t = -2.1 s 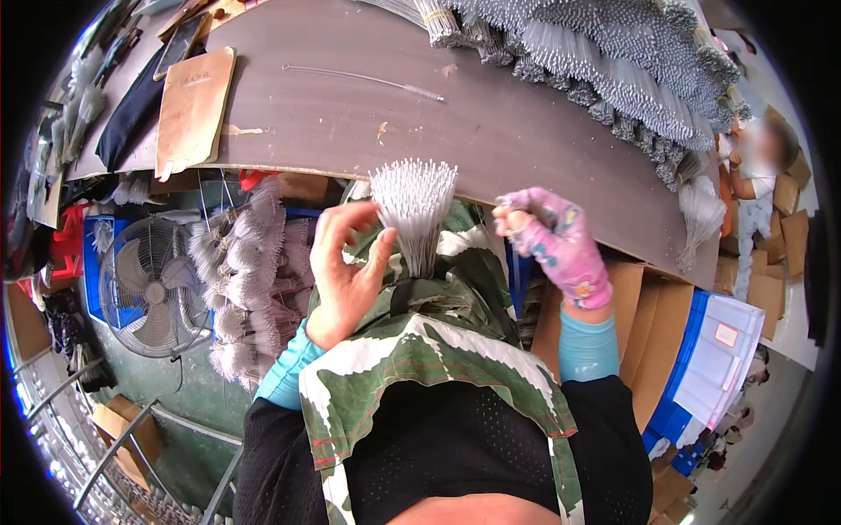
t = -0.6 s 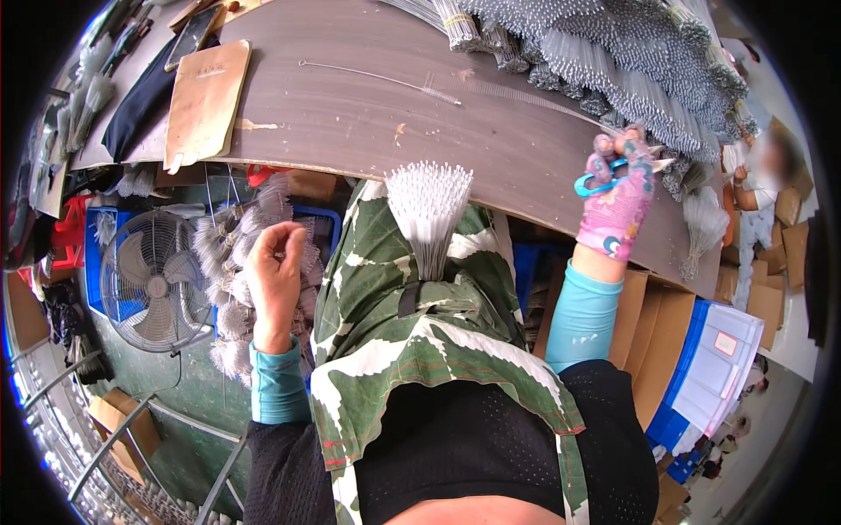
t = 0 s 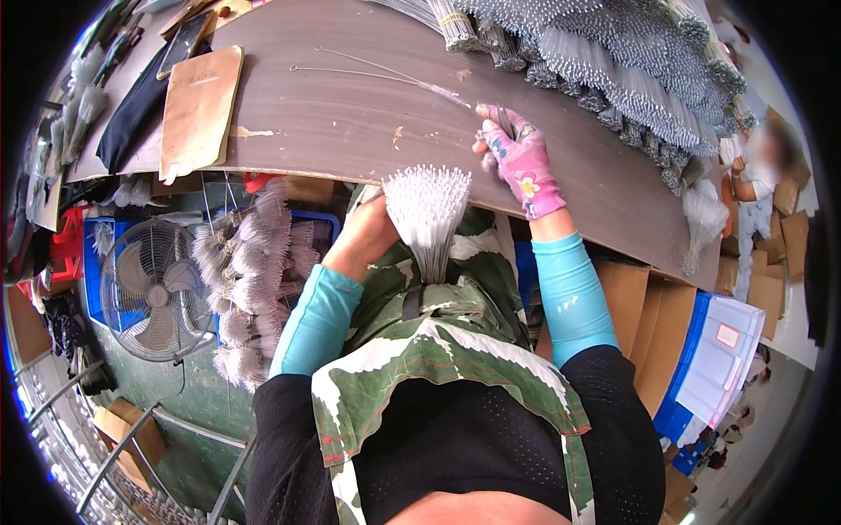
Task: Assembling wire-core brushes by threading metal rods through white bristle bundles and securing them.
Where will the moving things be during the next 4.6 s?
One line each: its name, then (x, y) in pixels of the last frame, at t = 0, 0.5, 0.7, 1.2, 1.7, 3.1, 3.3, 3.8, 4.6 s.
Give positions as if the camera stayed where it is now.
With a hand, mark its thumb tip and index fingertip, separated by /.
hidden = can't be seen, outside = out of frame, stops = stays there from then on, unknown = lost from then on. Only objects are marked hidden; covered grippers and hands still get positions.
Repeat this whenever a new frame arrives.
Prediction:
bundle of white-bristled wire brushes: (427, 214) (434, 287) (458, 313) (475, 330) (473, 331) (470, 330) stops
blue-handled snips: (503, 129) (534, 205) (552, 246) (550, 288) stops
left hand: (400, 189)/(418, 183) (456, 229)/(480, 233) (506, 261)/(515, 264) (522, 283)/(526, 285) (522, 288)/(525, 288) (525, 281)/(537, 278) stops
right hand: (483, 124)/(477, 115) (507, 211)/(504, 210) (530, 247)/(523, 245) (558, 280)/(552, 295) (548, 288)/(549, 302) (551, 280)/(548, 304) stops

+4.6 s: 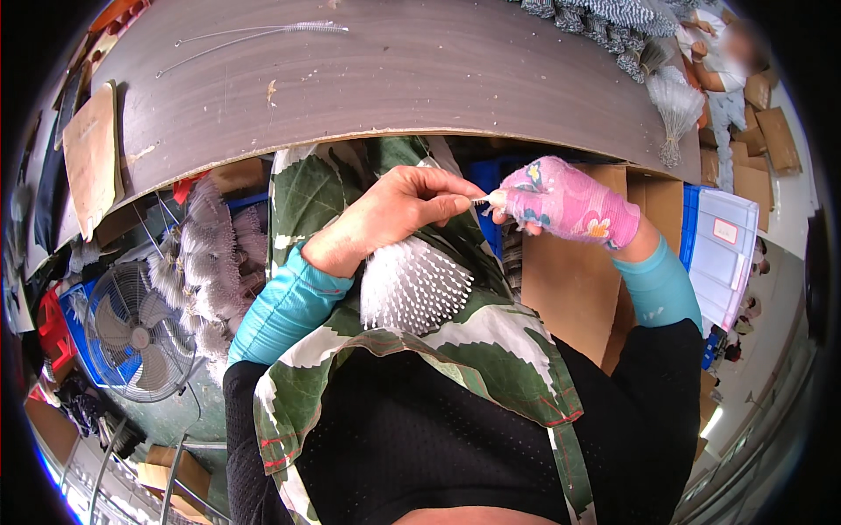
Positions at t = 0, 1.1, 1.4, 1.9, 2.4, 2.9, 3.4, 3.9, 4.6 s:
bundle of white-bristled wire brushes: (414, 285) (414, 253) (398, 214) (380, 153) (379, 153) (374, 148) (368, 153) stops
blue-handled snips: (497, 209) (500, 171) (455, 218) (441, 194) (472, 141) (456, 109) (557, 50) (429, 67) (375, 11)
thin wire brush: hidden hidden hidden hidden hidden (404, 106) outside (233, 57) (233, 57)
left hand: (466, 204)/(479, 198) (361, 203)/(373, 170) (392, 236)/(392, 187) (402, 191)/(392, 156) (403, 196)/(397, 150) (406, 195)/(399, 147) (396, 202)/(389, 168) (399, 206)/(387, 150) (399, 207)/(390, 153)
right hand: (499, 199)/(507, 221) (497, 175)/(477, 177) (438, 225)/(416, 156) (417, 180)/(409, 128) (446, 125)/(430, 109) (428, 115)/(421, 103) (546, 4)/(539, 16) (396, 42)/(389, 38) (354, 24)/(353, 16)

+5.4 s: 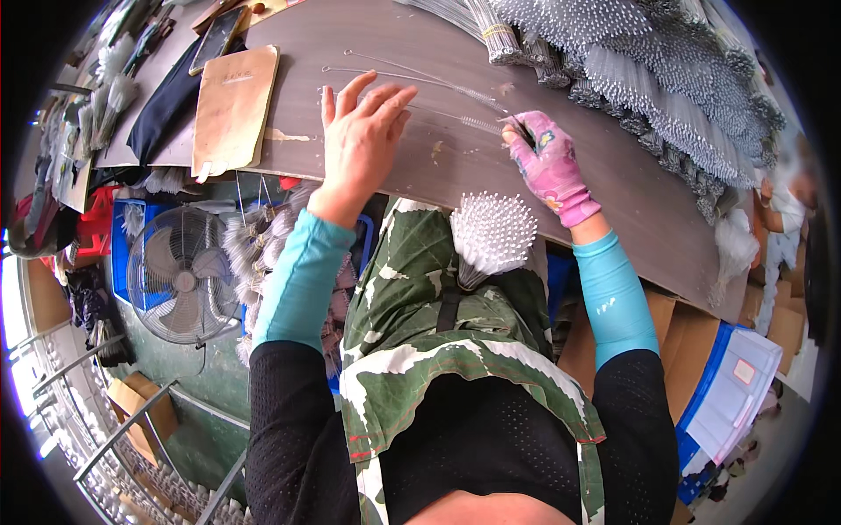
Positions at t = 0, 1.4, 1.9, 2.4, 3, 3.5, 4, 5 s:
blue-handled snips: (524, 133) (507, 107) (520, 123) (530, 122) (522, 135) (520, 149) (516, 151) (532, 127)
thin wire brush: (414, 79) (432, 97) (452, 109) (454, 113) (402, 103) stops
thin wire brush: (427, 76) (441, 97) (459, 108) (462, 114) (410, 95) (413, 97) (413, 96) (405, 96)
thin wire brush: (423, 109) (436, 104) (453, 117) (456, 118) (399, 112) stops
left hand: (404, 113)/(409, 100) (427, 100)/(429, 87) (443, 112)/(445, 99) (446, 114)/(449, 105) (489, 128)/(486, 120) (487, 135)/(486, 131) (487, 135)/(486, 132) (484, 120)/(483, 114)
right hand: (509, 137)/(513, 125) (491, 112)/(496, 104) (505, 128)/(507, 118) (517, 129)/(515, 128) (510, 139)/(515, 126) (526, 136)/(525, 162) (513, 142)/(522, 167) (509, 140)/(517, 141)

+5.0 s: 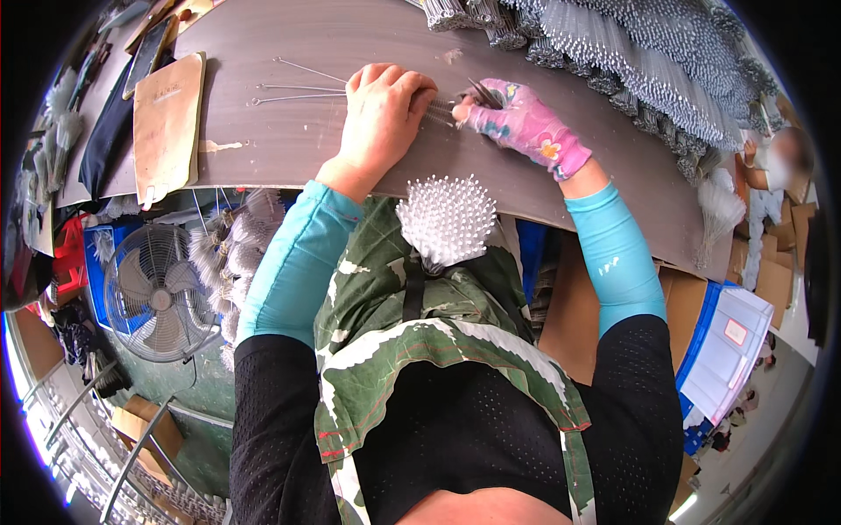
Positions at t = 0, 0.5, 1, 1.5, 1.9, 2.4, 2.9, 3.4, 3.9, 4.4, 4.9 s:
bundle of white-bristled wire brushes: (445, 223) (445, 223) (445, 223) (445, 223) (445, 223) (452, 215) (432, 216) (430, 218) (434, 217) (436, 208) (456, 212)
blue-handled snips: (485, 96) (480, 101) (488, 101) (495, 98) (549, 165) (510, 215) (511, 182) (484, 171) (478, 171) (508, 174) (622, 164)
thin wire brush: (335, 89) (327, 92) (325, 91) (325, 90) (356, 89) stops
thin wire brush: (339, 80) (331, 85) (330, 86) (330, 83) (363, 85) stops
thin wire brush: (331, 96) (323, 102) (323, 102) (322, 99) (351, 95) stops
pair of thin wire brushes: hidden hidden hidden hidden hidden hidden hidden hidden hidden (478, 181) (542, 183)
left hand: (430, 94)/(428, 88) (425, 100)/(421, 88) (416, 107)/(412, 94) (412, 105)/(408, 91) (389, 243)/(382, 226) (479, 253)/(459, 207) (456, 262)/(457, 221) (452, 264)/(456, 237) (454, 262)/(463, 222) (460, 266)/(470, 227) (469, 275)/(479, 245)
right hand: (459, 113)/(470, 112) (461, 116)/(465, 98) (479, 100)/(477, 97) (476, 101)/(479, 100) (532, 158)/(519, 155) (493, 212)/(484, 205) (490, 194)/(480, 187) (462, 193)/(453, 182) (461, 193)/(450, 182) (484, 180)/(480, 168) (620, 126)/(619, 114)

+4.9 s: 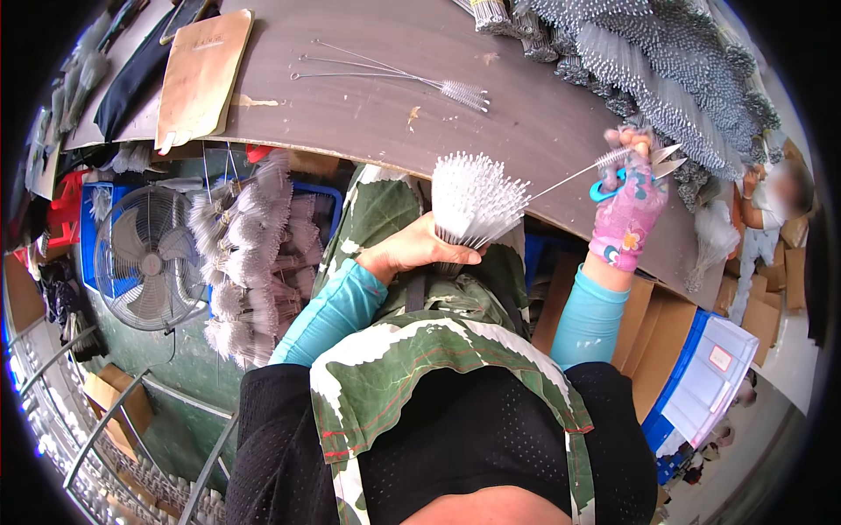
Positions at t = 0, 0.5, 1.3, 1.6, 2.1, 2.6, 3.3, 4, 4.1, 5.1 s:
bundle of white-bristled wire brushes: (476, 201) (471, 214) (484, 232) (493, 226) (472, 213) stops
blue-handled snips: (633, 175) (641, 213) (539, 196) (552, 208) (741, 269) (544, 99) (476, 83) (487, 91) (487, 90) (410, 45)
brown paper notebook: (202, 77) (202, 77) (202, 77) (202, 77) (202, 77) (202, 77) (235, 82) (163, 54) (156, 52) (131, 71)
pair of thin wire brushes: (559, 184) (595, 236) (512, 207) (530, 206) (658, 253) (432, 155) (382, 186) (411, 174) (411, 174) (316, 80)
left hand: (479, 264)/(490, 238) (472, 270)/(480, 229) (473, 291)/(495, 243) (481, 283)/(501, 242) (442, 243)/(436, 200) (412, 201)/(450, 183) (181, 110)/(179, 115) (117, 80)/(129, 75) (111, 79)/(122, 73) (286, 103)/(308, 116)
right hand: (635, 140)/(635, 130) (655, 182)/(637, 177) (514, 217)/(512, 205) (524, 211)/(525, 198) (749, 250)/(754, 217) (503, 43)/(492, 37) (452, 52)/(449, 55) (467, 64)/(462, 65) (466, 65)/(461, 65) (388, 14)/(380, 21)

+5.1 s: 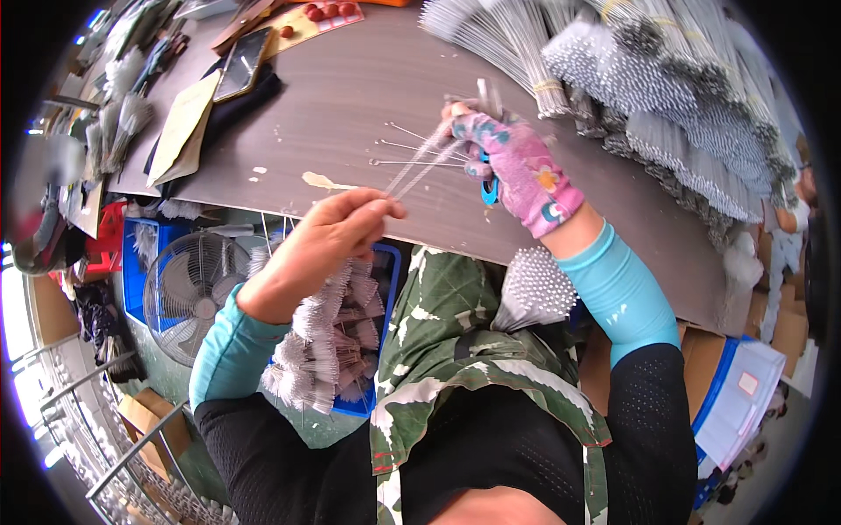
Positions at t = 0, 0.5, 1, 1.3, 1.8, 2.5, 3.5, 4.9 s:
bundle of white-bristled wire brushes: (535, 290) (535, 290) (535, 290) (535, 290) (524, 274) (506, 280) (528, 287) (524, 285)
blue-handled snips: (489, 144) (510, 169) (480, 139) (595, 222) (555, 303) (563, 307) (569, 296) (575, 294)
pair of thin wire brushes: (407, 181) (263, 160) stops
left hand: (377, 199)/(397, 210) (250, 183)/(250, 170) (261, 172)/(253, 152) (379, 262)/(378, 238) (534, 322)/(512, 271) (509, 293)/(520, 269) stops
right hand: (467, 110)/(457, 115) (502, 181)/(491, 156) (483, 149)/(475, 122) (585, 206)/(577, 191) (536, 311)/(541, 279) (564, 317)/(555, 299) (566, 290)/(579, 306) (578, 287)/(589, 308)

